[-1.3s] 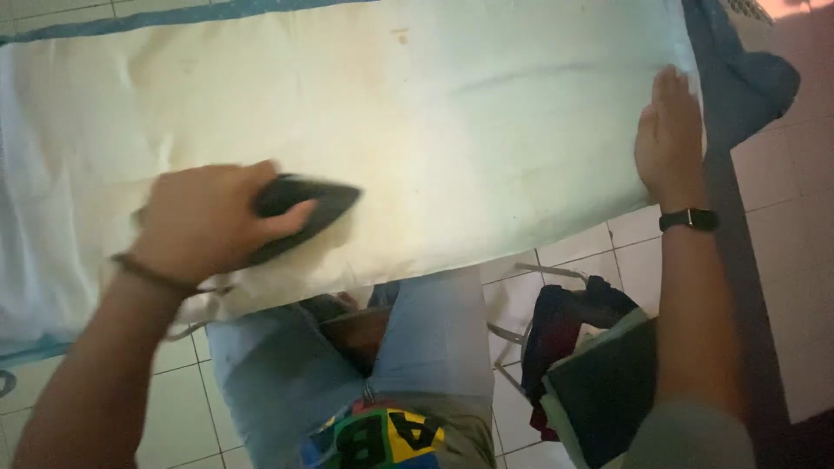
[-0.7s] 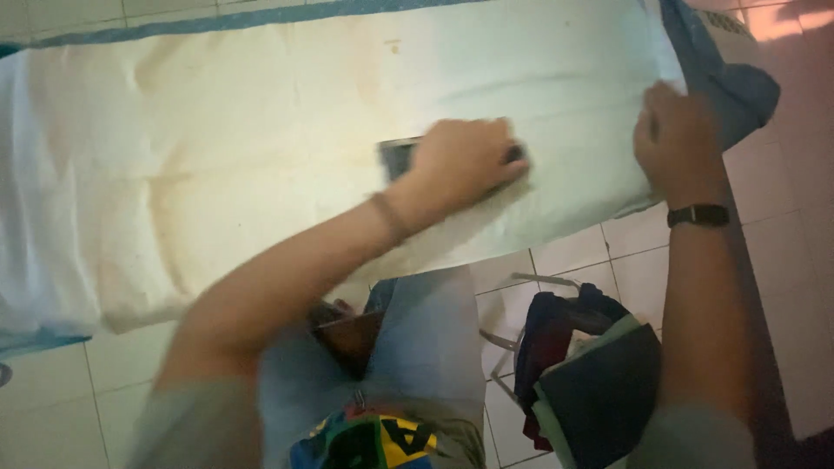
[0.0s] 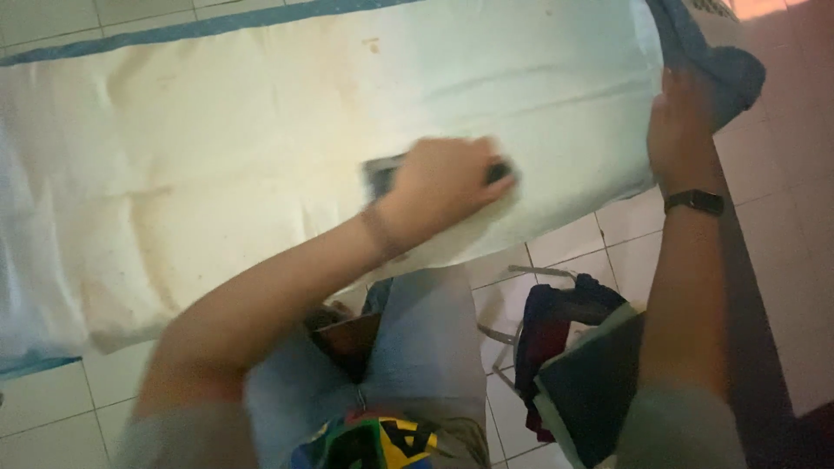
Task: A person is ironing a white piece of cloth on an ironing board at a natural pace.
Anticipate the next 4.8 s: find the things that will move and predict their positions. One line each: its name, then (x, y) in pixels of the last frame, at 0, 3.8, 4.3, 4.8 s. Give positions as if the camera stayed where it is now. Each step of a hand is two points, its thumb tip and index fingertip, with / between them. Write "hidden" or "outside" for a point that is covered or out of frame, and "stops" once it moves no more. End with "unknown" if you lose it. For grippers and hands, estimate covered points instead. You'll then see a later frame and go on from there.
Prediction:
black clothes iron: (437, 185) (206, 166) (484, 93) (220, 141)
long white stained cloth: (287, 159) (287, 159) (320, 147) (334, 143)
left hand: (515, 179)/(478, 174) (273, 142)/(215, 130) (560, 88)/(535, 72) (287, 129)/(234, 113)

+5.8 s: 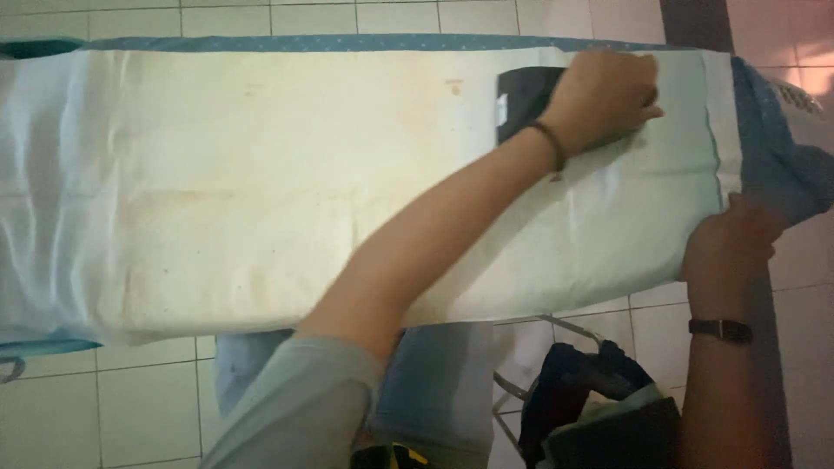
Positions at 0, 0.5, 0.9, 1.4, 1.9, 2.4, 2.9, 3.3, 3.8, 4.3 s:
black clothes iron: (567, 104) (412, 98) (169, 92) (442, 72) (578, 63) (318, 117) (213, 159) (527, 145) (547, 164) (198, 245)
left hand: (655, 108)/(629, 91) (482, 103)/(438, 80) (223, 71)/(158, 56) (510, 60)/(473, 28) (657, 52)/(628, 49) (380, 103)/(325, 87) (281, 145)/(208, 136) (609, 152)/(568, 128) (626, 169)/(587, 157) (261, 237)/(195, 235)
right hand: (727, 217)/(729, 200) (734, 216)/(733, 201) (730, 215)/(727, 202) (732, 214)/(731, 211) (724, 209)/(725, 215) (714, 217)/(724, 205) (726, 190)/(726, 189) (727, 202)/(729, 205) (715, 200)/(726, 198) (724, 190)/(733, 188)

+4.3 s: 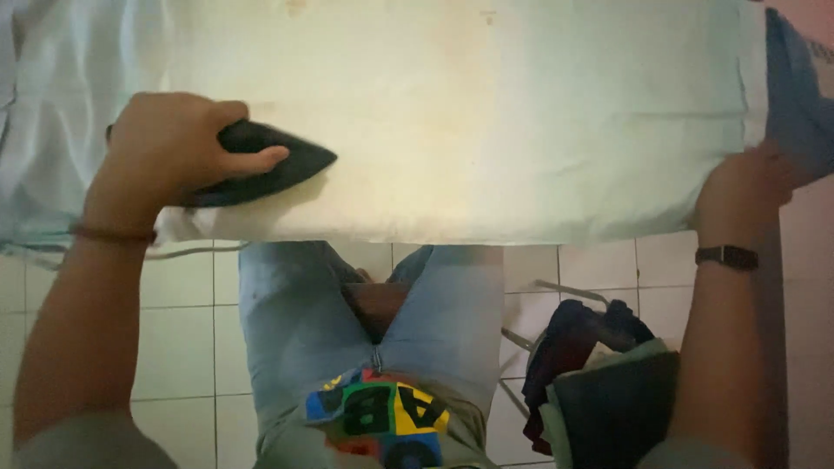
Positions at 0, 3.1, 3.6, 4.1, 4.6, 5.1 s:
black clothes iron: (232, 159) (197, 176) (438, 124) (428, 118) (219, 136) (491, 106)
left hand: (289, 158)/(229, 151) (259, 166)/(188, 163) (511, 119)/(455, 104) (503, 109)/(445, 104) (267, 114)/(207, 121) (569, 102)/(525, 83)
right hand: (748, 158)/(757, 157) (715, 141)/(706, 126) (629, 126)/(630, 102) (625, 136)/(622, 109) (643, 135)/(624, 119) (696, 123)/(717, 94)

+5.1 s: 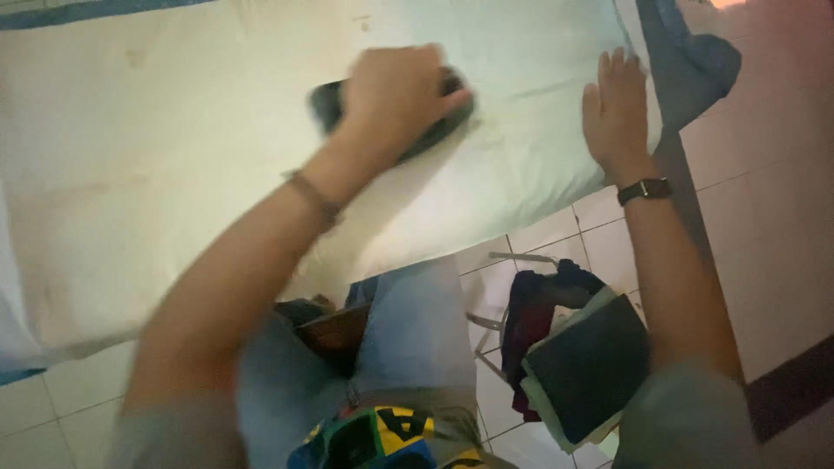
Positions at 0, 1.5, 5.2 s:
black clothes iron: (394, 115) (299, 87) outside
left hand: (470, 96)/(422, 84) (369, 61)/(309, 49) outside
right hand: (593, 86)/(606, 54) (571, 94)/(604, 54) unknown

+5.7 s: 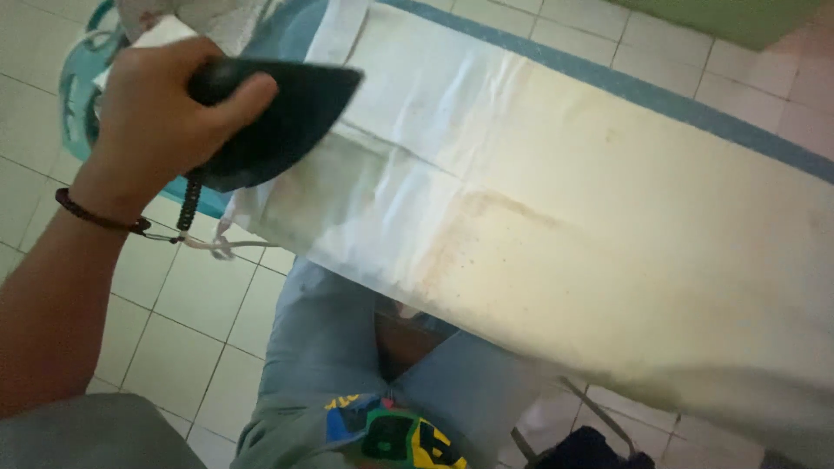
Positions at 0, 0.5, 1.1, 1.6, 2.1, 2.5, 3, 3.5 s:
black clothes iron: (248, 120) (355, 215) (483, 240) (372, 195) (533, 215) (428, 151) (508, 150) (447, 109)
left hand: (270, 98)/(234, 86) (403, 253)/(367, 212) (549, 290)/(507, 251) (437, 225)/(393, 188) (607, 256)/(564, 225) (492, 173)/(454, 134) (586, 180)/(541, 142) (515, 126)/(482, 87)

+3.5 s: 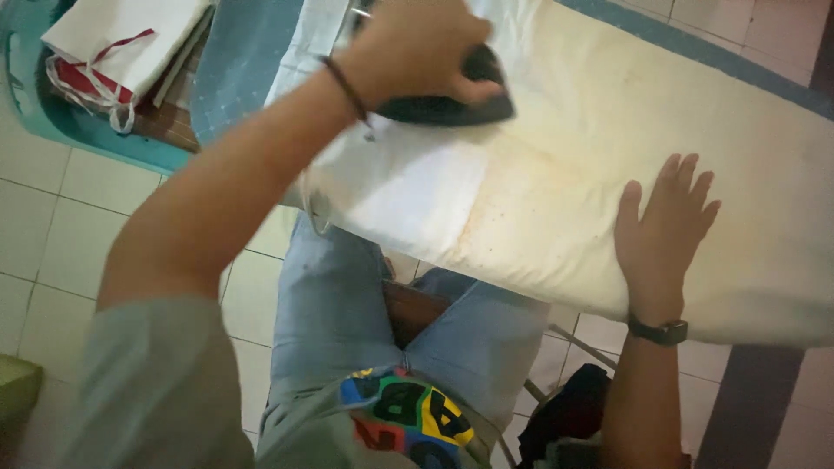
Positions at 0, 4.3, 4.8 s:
black clothes iron: (427, 73) (472, 66) (480, 95)
left hand: (499, 88)/(463, 48) (558, 97)/(517, 57) (547, 116)/(505, 82)
right hand: (635, 181)/(675, 154) (660, 113)/(693, 81) (659, 110)/(690, 79)

